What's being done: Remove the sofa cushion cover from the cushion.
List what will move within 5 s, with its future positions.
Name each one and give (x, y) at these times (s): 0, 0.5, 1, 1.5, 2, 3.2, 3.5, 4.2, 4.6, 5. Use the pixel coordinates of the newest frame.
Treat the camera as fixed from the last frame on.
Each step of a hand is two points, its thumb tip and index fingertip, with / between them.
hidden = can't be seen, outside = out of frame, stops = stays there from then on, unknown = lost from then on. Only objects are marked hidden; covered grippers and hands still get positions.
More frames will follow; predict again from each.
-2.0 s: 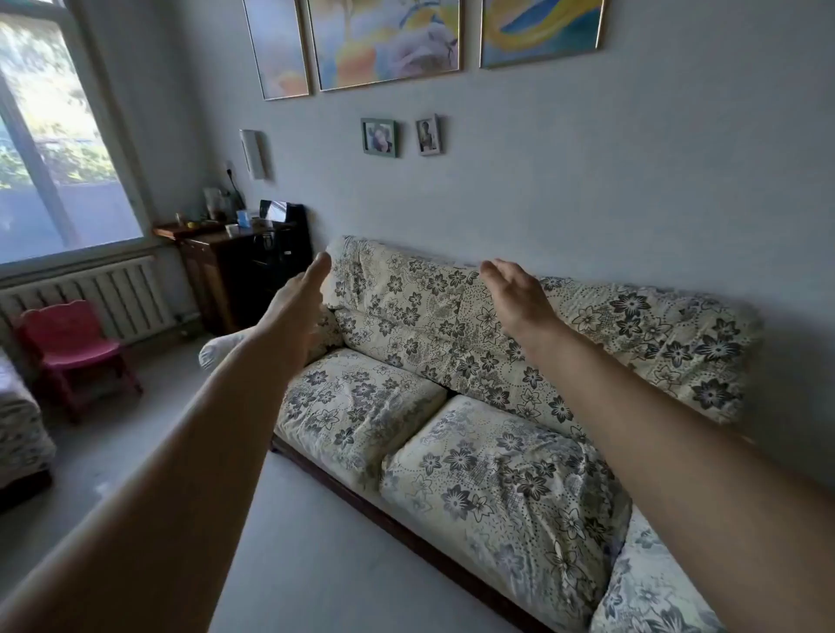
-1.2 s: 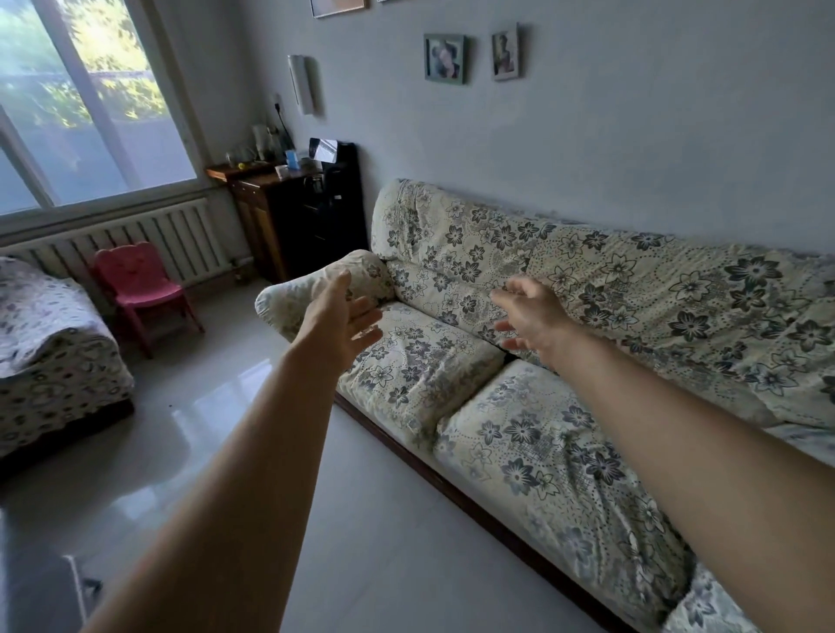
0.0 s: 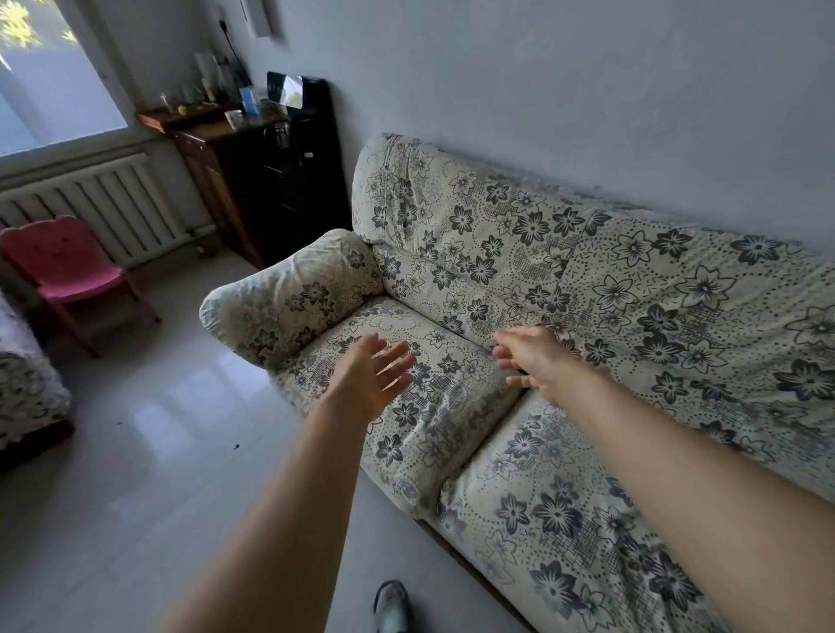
floral sofa seat cushion: (404, 392) (404, 392) (404, 392) (404, 392) (398, 390) (395, 379) (393, 373) (399, 357) (398, 366) (402, 395)
left hand: (379, 337)/(395, 343) (381, 338)/(392, 344) (404, 406)/(410, 410) (414, 467)/(398, 483) (432, 484)/(430, 488) (421, 452)/(418, 458) (407, 428)/(407, 433) (371, 367)/(379, 371) (368, 389)/(370, 392) (397, 456)/(395, 457)
right hand: (498, 334)/(493, 341) (446, 335)/(446, 336) (436, 405)/(441, 407) (431, 455)/(445, 454) (434, 478)/(440, 478) (422, 453)/(418, 454) (412, 425)/(410, 433) (400, 372)/(391, 355) (391, 382)/(376, 385) (418, 444)/(411, 450)

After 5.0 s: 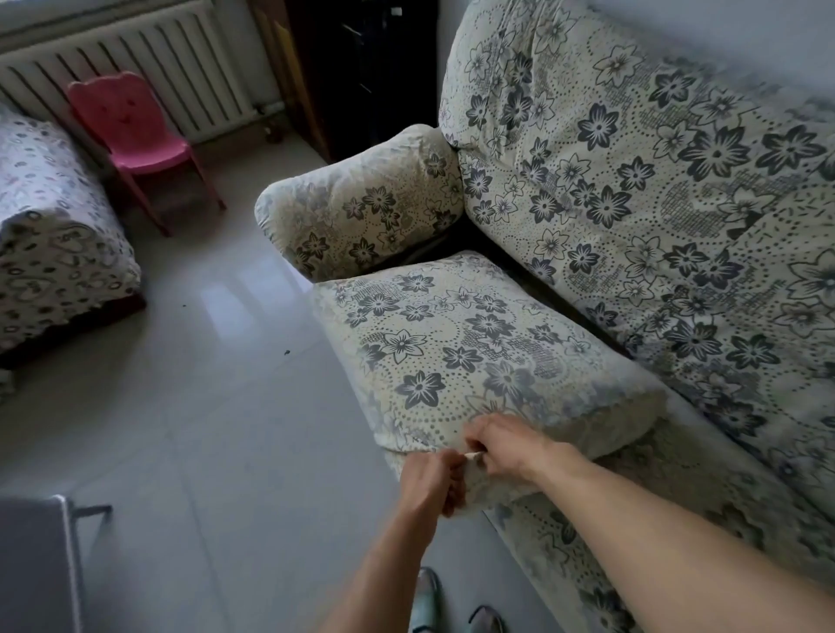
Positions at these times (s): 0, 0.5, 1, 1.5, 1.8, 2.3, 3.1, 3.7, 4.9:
floral sofa seat cushion: (470, 359) (468, 387) (464, 383) (467, 391) (460, 393) (443, 400) (423, 402) (415, 415) (424, 403)
left hand: (461, 466)/(459, 474) (480, 458)/(479, 449) (505, 429)/(498, 403) (554, 394)/(546, 367) (558, 376)/(543, 346) (528, 361)/(505, 343) (494, 383)/(464, 347) (503, 382)/(479, 348) (407, 370)/(396, 354)
right hand: (489, 450)/(479, 457) (526, 444)/(501, 424) (520, 434)/(505, 407) (563, 372)/(566, 348) (547, 355)/(572, 338) (527, 358)/(554, 358) (453, 338)/(470, 297) (457, 344)/(453, 319) (438, 354)/(457, 319)

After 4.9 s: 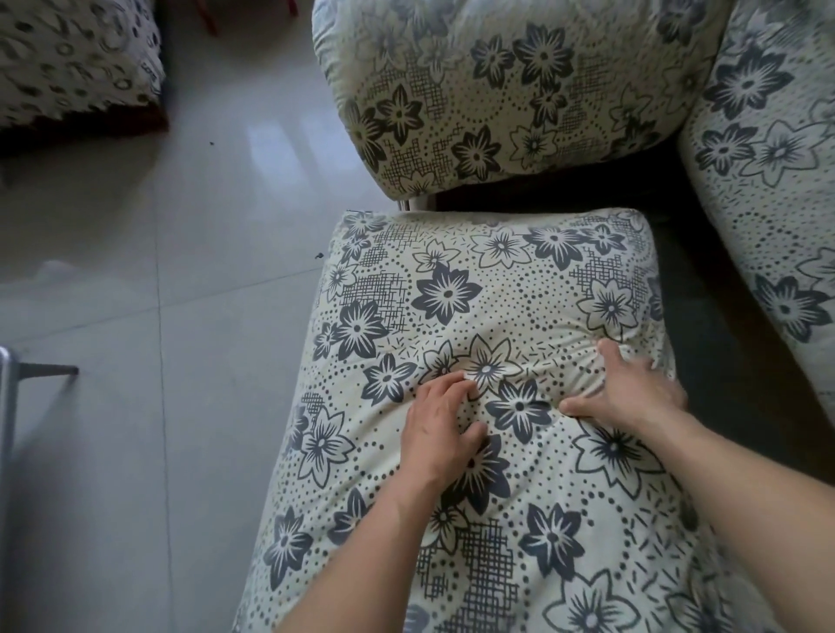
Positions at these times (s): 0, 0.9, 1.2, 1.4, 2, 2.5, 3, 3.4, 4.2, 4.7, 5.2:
floral sofa seat cushion: (483, 431) (467, 421) (453, 413) (447, 419) (411, 392) (401, 389) (416, 373) (419, 376) (409, 397) (395, 426) (375, 440)
left hand: (488, 417)/(476, 374) (469, 390)/(455, 363) (444, 398)/(429, 358) (438, 396)/(425, 360) (344, 346)/(312, 331) (354, 333)/(322, 316) (421, 324)/(396, 296) (456, 300)/(433, 266) (396, 361)/(375, 327) (339, 414)/(328, 383) (302, 489)/(275, 468)
right hand: (551, 403)/(604, 345) (508, 391)/(549, 338) (477, 390)/(520, 339) (443, 380)/(439, 343) (353, 342)/(344, 305) (357, 311)/(362, 272) (425, 294)/(429, 256) (474, 276)/(484, 231) (455, 345)/(464, 289) (387, 416)/(387, 372) (330, 454)/(323, 409)

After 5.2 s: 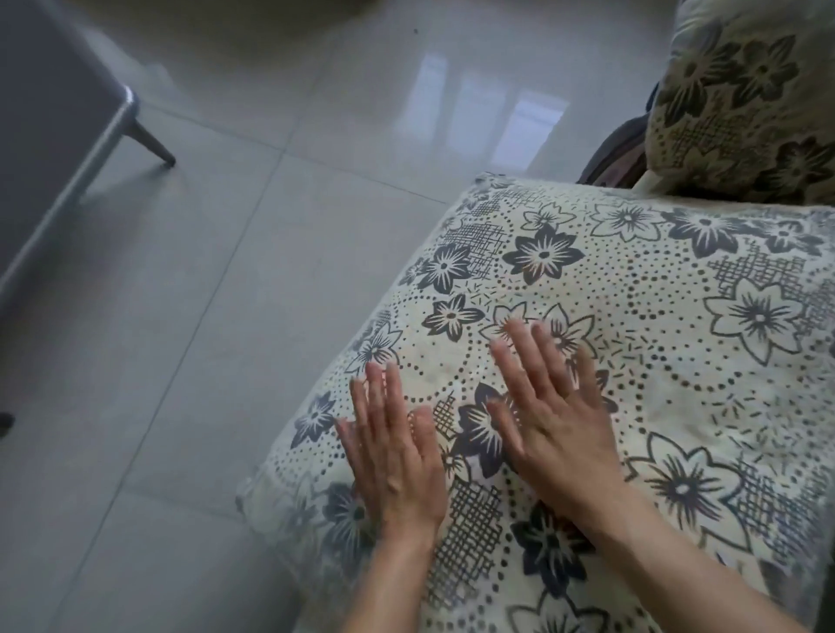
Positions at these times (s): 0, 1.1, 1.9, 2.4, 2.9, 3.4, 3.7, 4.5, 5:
floral sofa seat cushion: (561, 411) (487, 400) (517, 405) (529, 401) (530, 379) (527, 375) (541, 362) (537, 356) (536, 385)
left hand: (429, 414)/(397, 372) (355, 401)/(325, 368) (429, 415)/(403, 365) (479, 450)/(462, 406) (556, 361)/(537, 325) (588, 284)/(572, 250) (466, 231)/(449, 201) (509, 277)/(484, 235) (608, 333)/(579, 280)
right hand: (496, 395)/(503, 340) (391, 391)/(396, 343) (478, 436)/(494, 369) (583, 368)/(604, 310) (587, 341)/(599, 303) (606, 256)/(628, 235) (516, 218)/(524, 179) (572, 259)/(606, 199) (647, 313)/(696, 257)

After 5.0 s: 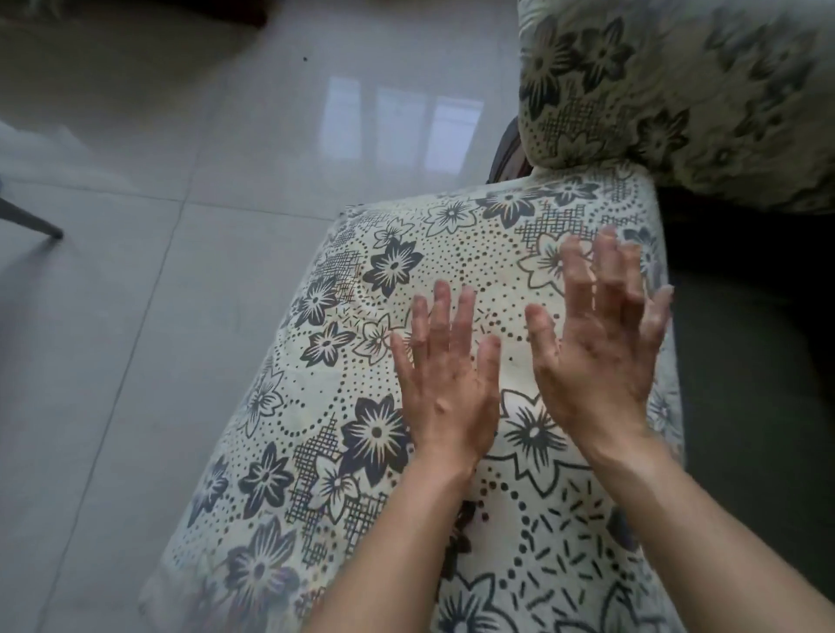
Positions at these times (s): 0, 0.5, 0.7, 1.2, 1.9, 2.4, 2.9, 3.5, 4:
floral sofa seat cushion: (437, 411) (453, 428) (453, 433) (452, 450) (463, 441) (478, 446) (489, 441) (501, 441) (517, 471)
left hand: (493, 344)/(464, 292) (487, 496)/(467, 434) (485, 490)/(466, 426) (356, 545)/(317, 479) (503, 565)/(487, 488) outside/(546, 615) outside outside outside
right hand: (528, 315)/(563, 250) (504, 494)/(523, 425) (512, 475)/(526, 405) (420, 608)/(423, 508) (554, 568)/(627, 482) outside/(675, 616) outside outside outside

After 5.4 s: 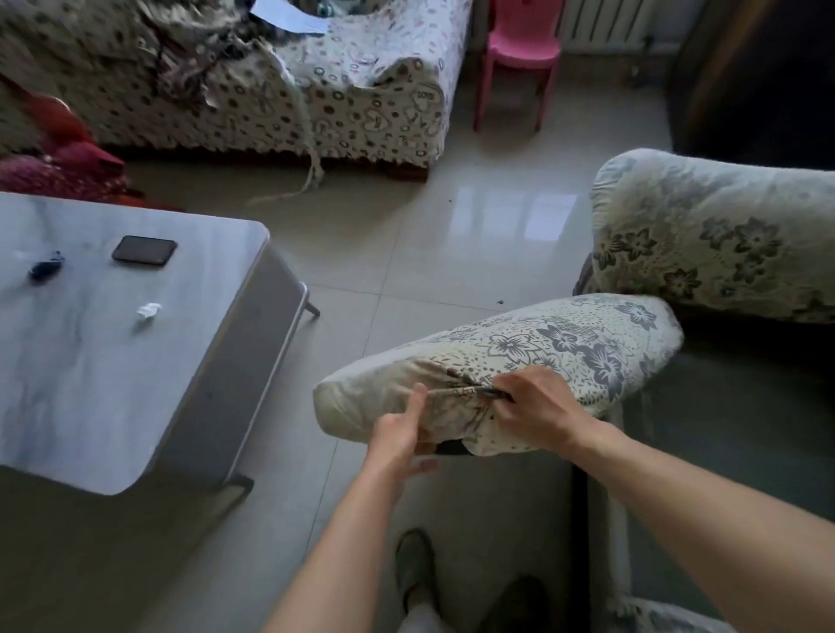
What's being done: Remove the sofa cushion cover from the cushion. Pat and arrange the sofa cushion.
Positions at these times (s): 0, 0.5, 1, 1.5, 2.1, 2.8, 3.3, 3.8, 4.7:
floral sofa seat cushion: (502, 365) (446, 341) (394, 321) (413, 335) (438, 414) (512, 457) (579, 423) (566, 427) (545, 417)
left hand: (427, 385)/(425, 423) (403, 327)/(426, 377) (374, 263)/(371, 271) (441, 275)/(453, 294) (492, 430)/(460, 380) (536, 470)/(545, 457) (577, 493)/(591, 477) (578, 518)/(590, 508) (593, 397)/(588, 368)
right hand: (498, 390)/(511, 408) (406, 311)/(423, 327) (403, 229)/(414, 250) (483, 284)/(487, 305) (571, 323)/(574, 333) (679, 404)/(688, 419) (755, 474)/(749, 504) (747, 527)/(741, 537) (625, 374)/(669, 360)

